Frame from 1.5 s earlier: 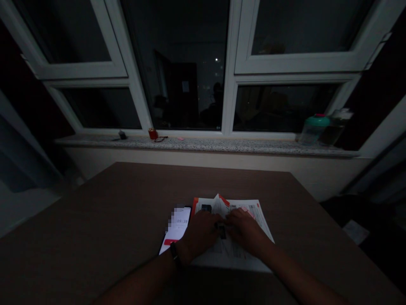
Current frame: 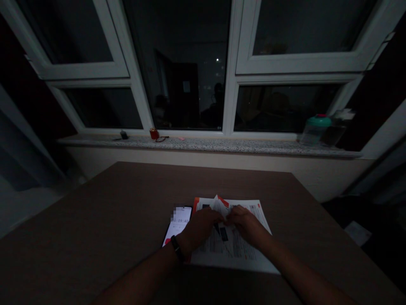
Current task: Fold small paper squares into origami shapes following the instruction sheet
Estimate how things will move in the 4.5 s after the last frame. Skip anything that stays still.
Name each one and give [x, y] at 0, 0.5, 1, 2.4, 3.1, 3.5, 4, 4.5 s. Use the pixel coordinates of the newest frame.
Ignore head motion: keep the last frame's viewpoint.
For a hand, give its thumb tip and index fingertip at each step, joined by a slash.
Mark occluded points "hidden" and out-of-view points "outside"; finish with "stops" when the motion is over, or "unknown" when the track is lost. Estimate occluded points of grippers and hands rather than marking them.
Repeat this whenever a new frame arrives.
left hand: [214, 219]/[224, 223] [215, 227]/[225, 222] [224, 244]/[227, 218] [223, 246]/[223, 223] [222, 238]/[223, 226] [219, 236]/[224, 225] [220, 235]/[221, 226] [226, 242]/[224, 225]
right hand: [231, 222]/[223, 226] [232, 227]/[224, 226] [233, 245]/[225, 226] [231, 244]/[225, 225] [234, 231]/[222, 224] [229, 235]/[222, 218] [235, 223]/[228, 215] [234, 223]/[231, 222]

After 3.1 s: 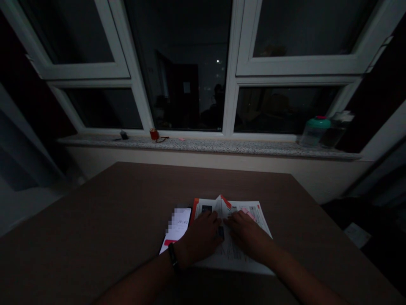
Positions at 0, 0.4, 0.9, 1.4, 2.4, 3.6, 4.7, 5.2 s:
left hand: [221, 240]/[223, 227] [219, 237]/[223, 226] [220, 237]/[221, 228] [225, 244]/[224, 226] [224, 239]/[230, 223] [218, 222]/[222, 222] [224, 240]/[223, 223] [225, 239]/[222, 225]
right hand: [233, 233]/[222, 226] [229, 236]/[221, 220] [235, 224]/[228, 217] [234, 225]/[231, 224] [237, 222]/[228, 214] [237, 220]/[232, 221] [231, 235]/[225, 228] [230, 237]/[225, 224]

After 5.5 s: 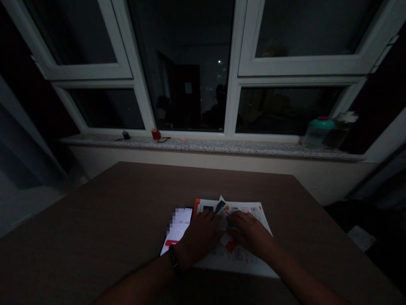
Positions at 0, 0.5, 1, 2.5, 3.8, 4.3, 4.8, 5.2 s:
left hand: [222, 232]/[224, 220] [211, 224]/[220, 219] [221, 236]/[222, 223] [229, 234]/[230, 218] [232, 255]/[236, 239] [234, 263]/[239, 238] [235, 266]/[239, 238] [235, 261]/[235, 231]
right hand: [233, 230]/[226, 221] [238, 228]/[227, 223] [237, 228]/[228, 225] [231, 227]/[226, 223] [234, 215]/[234, 219] [236, 214]/[233, 214] stops

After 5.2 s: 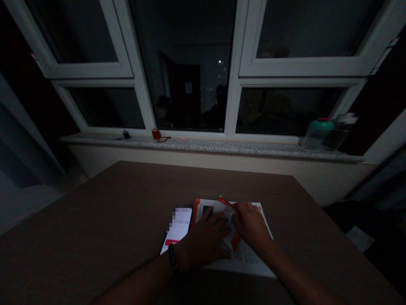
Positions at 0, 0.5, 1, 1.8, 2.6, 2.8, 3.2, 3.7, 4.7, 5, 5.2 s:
folded white and orange printed origami paper: [230, 222] [225, 217] stops
left hand: [235, 261]/[235, 231] [231, 257]/[233, 231] [231, 259]/[235, 229] [230, 258]/[234, 229] [228, 257]/[228, 230] [227, 253]/[227, 227] [227, 257]/[230, 233] [227, 266]/[231, 241] [226, 263]/[230, 245] [226, 259]/[231, 239] [226, 264]/[231, 243]
right hand: [238, 214]/[234, 212] [239, 222]/[230, 217] [240, 224]/[231, 222] [237, 226]/[225, 221] [237, 234]/[222, 217] [237, 234]/[222, 218] [239, 232]/[225, 222] stops

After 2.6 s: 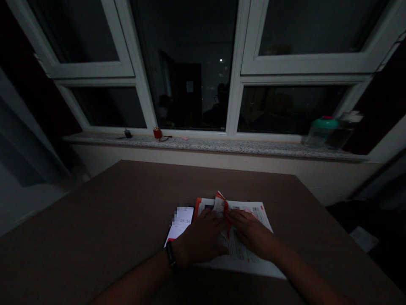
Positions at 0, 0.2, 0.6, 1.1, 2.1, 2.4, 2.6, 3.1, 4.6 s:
left hand: [230, 256]/[229, 229] [229, 252]/[229, 226] [228, 256]/[232, 232] [228, 265]/[233, 240] [227, 262]/[232, 244] [227, 258]/[232, 238] [228, 263]/[233, 242] [228, 268]/[234, 245] [224, 257]/[228, 238]
right hand: [239, 233]/[223, 216] [239, 233]/[223, 217] [240, 231]/[226, 221] [244, 233]/[226, 223] [243, 233]/[226, 225] [242, 233]/[226, 224] [243, 233]/[226, 224] [241, 232]/[225, 223] [232, 242]/[225, 223]

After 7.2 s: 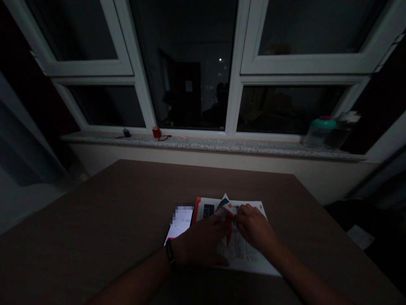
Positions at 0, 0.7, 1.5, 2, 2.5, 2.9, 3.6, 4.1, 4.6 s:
folded white and orange printed origami paper: [227, 217] [226, 216] [225, 215] [223, 224] [220, 229] [220, 228] [222, 223] stops
left hand: [231, 270]/[236, 231] [231, 274]/[235, 235] [228, 256]/[230, 238] [218, 223]/[212, 217] [214, 221]/[210, 222] [215, 221]/[211, 221] [216, 220]/[212, 220] [219, 223]/[216, 223] [215, 222]/[214, 224]
right hand: [240, 221]/[233, 223] [237, 219]/[231, 221] [232, 226]/[225, 224] [231, 231]/[225, 230] [228, 234]/[225, 233] [228, 235]/[221, 229] [230, 231]/[222, 223] [228, 230]/[218, 219] [227, 230]/[217, 217]

